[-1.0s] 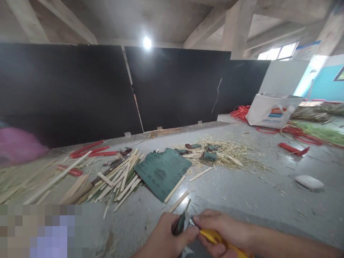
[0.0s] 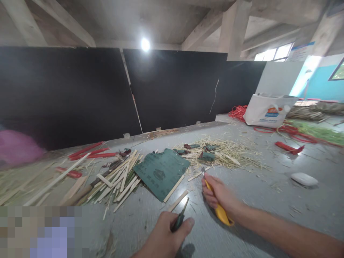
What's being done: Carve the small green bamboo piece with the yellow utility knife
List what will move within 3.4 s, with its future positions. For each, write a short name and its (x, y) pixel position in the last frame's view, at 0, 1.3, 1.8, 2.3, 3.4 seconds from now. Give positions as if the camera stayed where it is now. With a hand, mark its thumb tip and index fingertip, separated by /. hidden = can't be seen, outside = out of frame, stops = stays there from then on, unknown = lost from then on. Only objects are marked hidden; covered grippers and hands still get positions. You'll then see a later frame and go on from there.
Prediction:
yellow utility knife: (214, 199) (210, 233) (214, 224) (212, 233) (211, 237)
right hand: (201, 173)/(204, 188) (192, 209)/(197, 236) (192, 200)/(198, 221) (191, 215)/(199, 237) (191, 215)/(196, 239)

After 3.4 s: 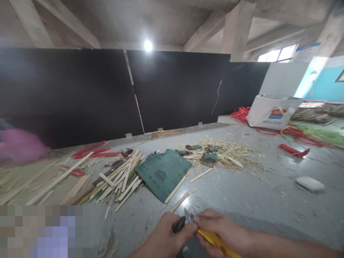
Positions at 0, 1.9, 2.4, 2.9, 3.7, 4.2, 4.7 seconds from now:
yellow utility knife: (212, 239) (215, 220) (214, 237) (208, 237) (215, 218) stops
right hand: (192, 216)/(197, 241) (196, 194)/(201, 213) (190, 218)/(200, 241) (193, 210)/(194, 233) (205, 186)/(204, 204) (193, 200)/(196, 207) (194, 200)/(194, 204)

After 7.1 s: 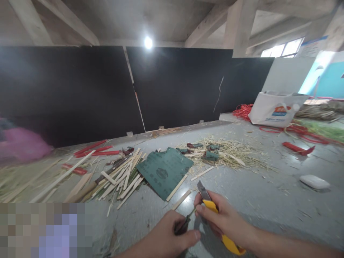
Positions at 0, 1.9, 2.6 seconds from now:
yellow utility knife: (217, 218) (210, 237) (219, 235)
left hand: (197, 236)/(184, 237) (203, 217)/(192, 240) (198, 220)/(183, 235)
right hand: (193, 204)/(196, 207) (197, 208)/(198, 233) (199, 202)/(204, 230)

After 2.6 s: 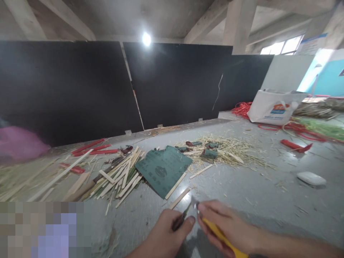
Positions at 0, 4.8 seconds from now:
yellow utility knife: (217, 232) (210, 231)
left hand: (197, 218)/(181, 233) (195, 212)/(190, 230)
right hand: (197, 201)/(203, 228) (188, 202)/(195, 228)

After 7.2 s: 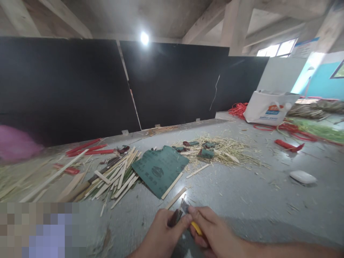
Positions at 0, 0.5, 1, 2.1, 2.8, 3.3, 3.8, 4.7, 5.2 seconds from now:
yellow utility knife: (199, 231) (205, 230) (197, 228) (211, 219) (213, 217) (215, 219) (208, 223) (212, 230) (208, 228)
left hand: (194, 212)/(184, 232) (186, 210)/(179, 225) (190, 208)/(181, 222) (189, 216)/(178, 224) unknown
right hand: (187, 204)/(189, 227) (185, 205)/(190, 225) (189, 205)/(188, 227) (189, 206)/(200, 222) (190, 209)/(204, 221) (193, 210)/(206, 222) (200, 228)/(213, 233) (186, 213)/(200, 232) (185, 206)/(194, 225)

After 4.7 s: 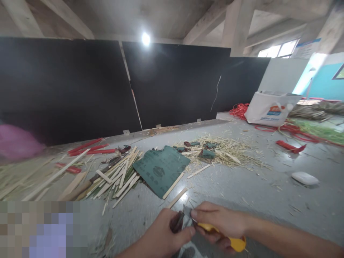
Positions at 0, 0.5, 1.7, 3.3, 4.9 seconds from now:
yellow utility knife: (213, 230) (209, 229) (212, 229) (205, 230) (210, 228)
left hand: (198, 230)/(186, 232) (193, 213)/(185, 228) (194, 224)/(183, 231) (191, 212)/(183, 230) (189, 217)/(180, 227)
right hand: (187, 213)/(201, 232) (186, 206)/(195, 225) (186, 208)/(200, 230) (184, 201)/(192, 226) (187, 208)/(202, 229)

